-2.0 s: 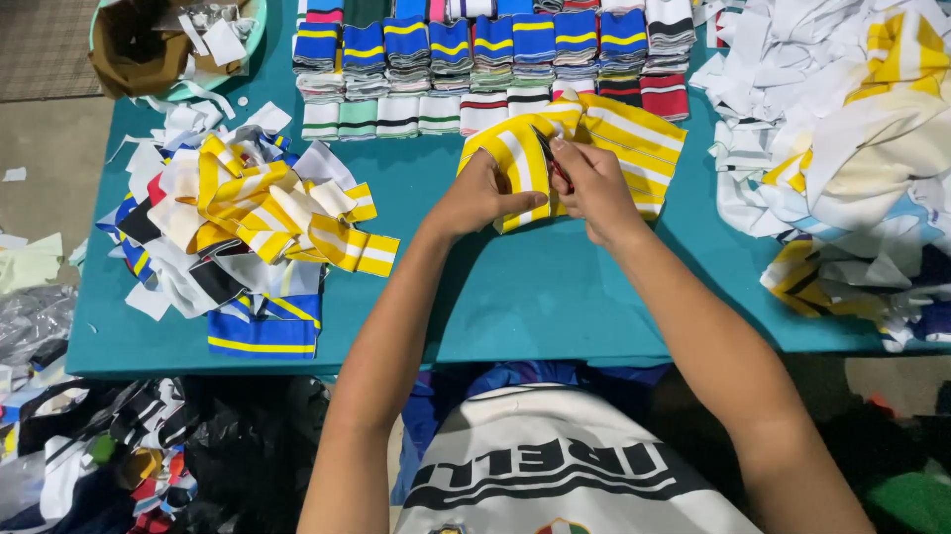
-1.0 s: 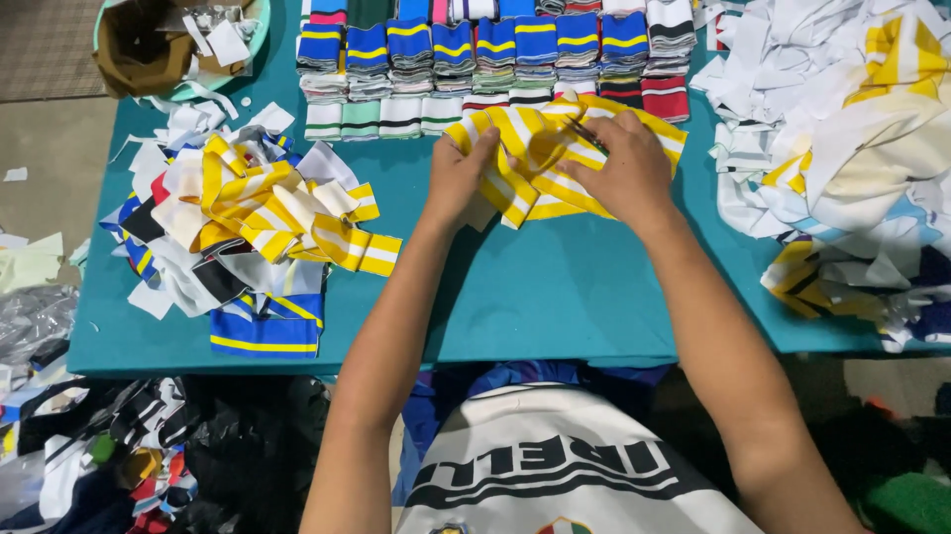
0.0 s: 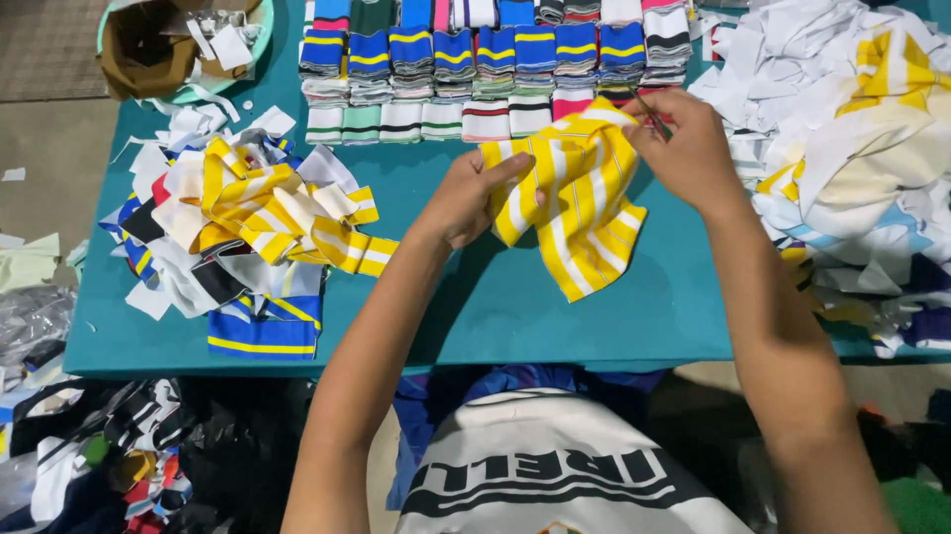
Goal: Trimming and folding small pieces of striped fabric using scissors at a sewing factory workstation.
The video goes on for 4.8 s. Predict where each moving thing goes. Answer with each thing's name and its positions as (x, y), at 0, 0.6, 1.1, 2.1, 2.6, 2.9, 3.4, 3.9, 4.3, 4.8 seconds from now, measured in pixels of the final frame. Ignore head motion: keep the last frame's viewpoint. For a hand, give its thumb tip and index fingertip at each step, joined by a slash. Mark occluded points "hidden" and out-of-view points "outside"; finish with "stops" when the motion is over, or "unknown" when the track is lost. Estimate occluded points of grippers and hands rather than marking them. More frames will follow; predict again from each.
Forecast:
red-handled thread snips: (654, 119) (560, 179) (556, 175) (554, 179) (553, 180) (553, 176) (556, 178) (562, 177) stops
yellow and white striped fabric sheet: (574, 190) (556, 196) (536, 163) (545, 163) (544, 164) (545, 164) (545, 169) (552, 172) stops
left hand: (530, 154)/(532, 164) (529, 167)/(513, 151) (524, 158)/(507, 136) (540, 185)/(521, 146) (540, 193)/(523, 150) (539, 191)/(520, 149) (540, 193)/(524, 150) (549, 202)/(538, 154) (557, 211)/(546, 158) (550, 216)/(540, 168)
right hand: (626, 134)/(624, 114) (571, 158)/(538, 193) (568, 159)/(549, 196) (562, 162)/(545, 200) (559, 159)/(553, 207) (563, 161)/(552, 203) (563, 162)/(557, 204) (565, 157)/(568, 201) stops

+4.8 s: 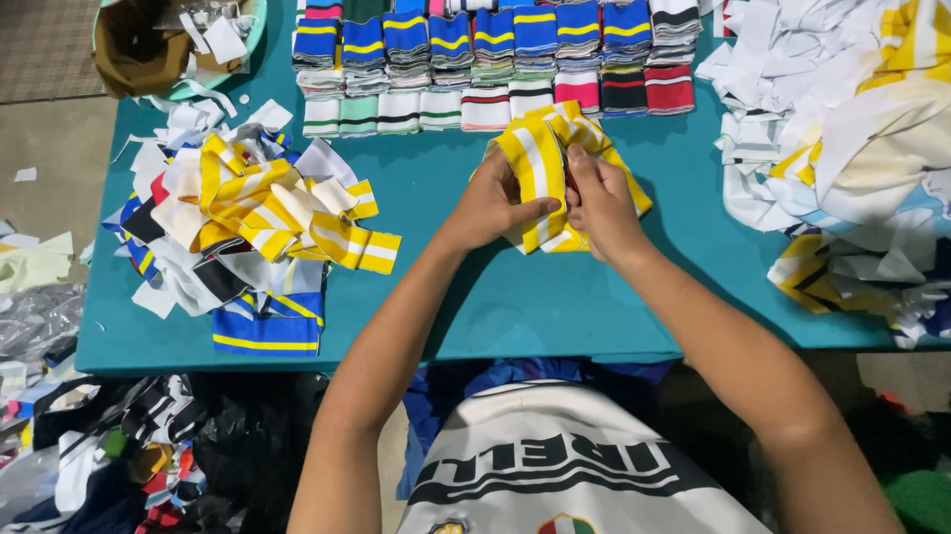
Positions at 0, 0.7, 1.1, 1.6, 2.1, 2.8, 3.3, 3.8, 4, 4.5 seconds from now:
red-handled thread snips: (568, 168) (567, 168) (572, 166) (596, 156) (579, 165) (551, 180) stops
yellow and white striped fabric sheet: (556, 163) (555, 163) (553, 166) (553, 175) (570, 167) (563, 149) stops
left hand: (553, 207)/(542, 157) (549, 215)/(542, 168) (563, 202)/(550, 151) (504, 133)/(501, 167) (513, 158)/(504, 163) (544, 184)/(525, 144) (544, 182)/(521, 143) (544, 183)/(519, 142) (546, 182)/(522, 140) (550, 189)/(530, 144)
right hand: (570, 141)/(573, 188) (567, 142)/(573, 190) (582, 143)/(568, 190) (598, 171)/(600, 156) (664, 96)/(624, 124) (557, 152)/(549, 210) (548, 149)/(551, 201) (548, 150)/(564, 206) (554, 149)/(557, 205) (556, 146)/(550, 205)

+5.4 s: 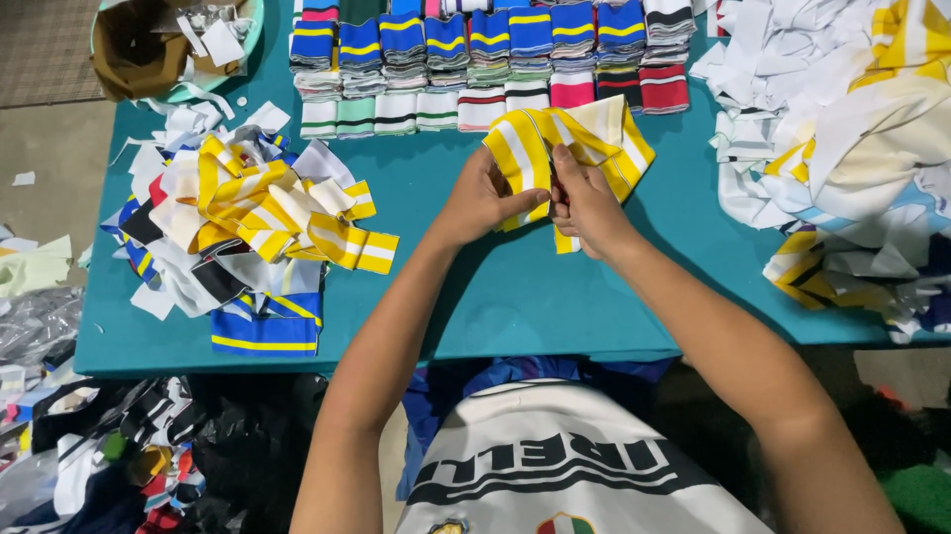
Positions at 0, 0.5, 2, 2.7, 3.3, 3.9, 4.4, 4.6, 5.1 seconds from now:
left hand: (553, 197)/(538, 153) (551, 204)/(539, 156) (551, 184)/(535, 149) (550, 193)/(539, 148) (554, 205)/(546, 155) (538, 169)/(532, 153) (533, 164)/(516, 133) (539, 171)/(509, 109) (534, 162)/(486, 79)

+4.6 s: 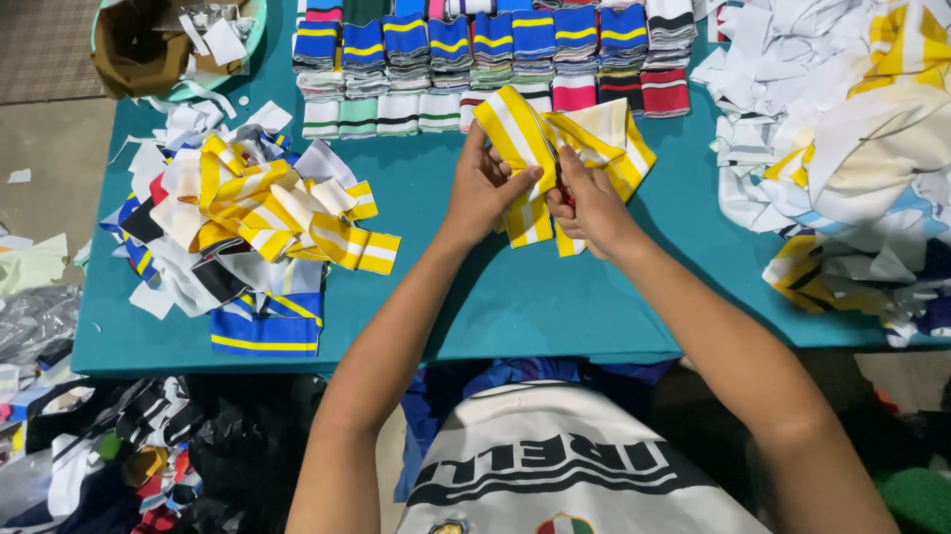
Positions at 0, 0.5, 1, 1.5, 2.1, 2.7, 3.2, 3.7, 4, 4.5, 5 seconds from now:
red-handled thread snips: (560, 175) (557, 172) (553, 176) (551, 174) (554, 173) (556, 171) (557, 170) (560, 169) (561, 170) (547, 164) (571, 112)
left hand: (541, 174)/(511, 112) (536, 165)/(489, 82) (543, 164)/(532, 120) (547, 170)/(538, 119) (549, 178)/(534, 112) (549, 187)/(534, 111) (552, 195)/(542, 113) (555, 203)/(548, 120) (555, 204)/(548, 120) (536, 161)/(536, 113) (524, 110)/(508, 58)
right hand: (563, 144)/(554, 201) (559, 151)/(562, 201) (554, 147)/(555, 207) (552, 149)/(555, 207) (553, 149)/(558, 204) (556, 147)/(556, 201) (556, 145)/(559, 199) (554, 143)/(563, 197) (557, 142)/(558, 196) (554, 147)/(556, 203) (576, 81)/(542, 128)

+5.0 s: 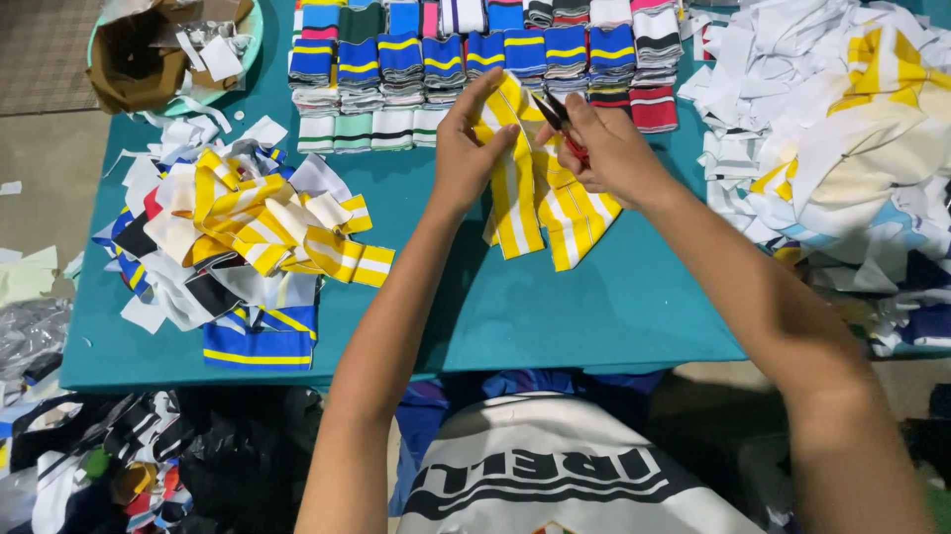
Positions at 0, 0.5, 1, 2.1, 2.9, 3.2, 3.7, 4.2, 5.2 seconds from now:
red-handled thread snips: (563, 128) (544, 158) (554, 164) (559, 164) (559, 163) (559, 162) (562, 162) (564, 160) (575, 143)
yellow and white striped fabric sheet: (547, 178) (551, 174) (547, 172) (551, 174) (551, 174) (551, 173) (557, 173) (560, 172) (571, 216)
left hand: (517, 125)/(502, 75) (514, 138)/(505, 86) (538, 163)/(530, 101) (546, 170)/(543, 108) (547, 169)/(540, 105) (547, 170)/(539, 104) (551, 177)/(548, 109) (554, 181)/(546, 106) (551, 188)/(546, 108)
right hand: (568, 98)/(535, 143) (555, 144)/(551, 196) (558, 136)/(554, 191) (559, 144)/(552, 172) (559, 144)/(550, 169) (560, 145)/(552, 169) (566, 144)/(556, 170) (567, 140)/(565, 176) (587, 124)/(562, 156)

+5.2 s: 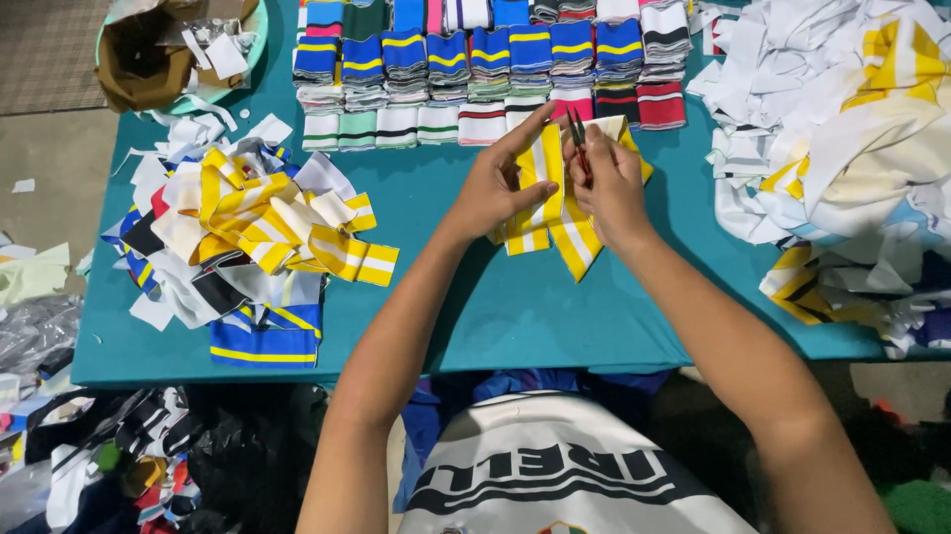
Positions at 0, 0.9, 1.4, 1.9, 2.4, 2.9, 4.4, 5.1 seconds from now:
red-handled thread snips: (580, 142) (565, 187) (615, 157) (662, 145) (646, 130) (591, 146) (587, 149) (591, 156)
yellow and white fabric strip: (532, 185) (486, 162) (477, 147) (482, 156) (521, 182) (540, 194) (551, 204) (562, 192)
left hand: (555, 189)/(550, 107) (412, 99)/(397, 75) (338, 95)/(320, 83) (293, 124)/(274, 108) (413, 92)/(421, 88) (543, 156)/(551, 161) (561, 183)/(559, 183) (560, 179)/(557, 176)
right hand: (592, 123)/(567, 156) (554, 227)/(564, 219) (606, 192)/(611, 185) (632, 184)/(641, 179) (594, 149)/(608, 153) (544, 159)/(573, 174) (552, 172)/(565, 173) (557, 174)/(564, 177)

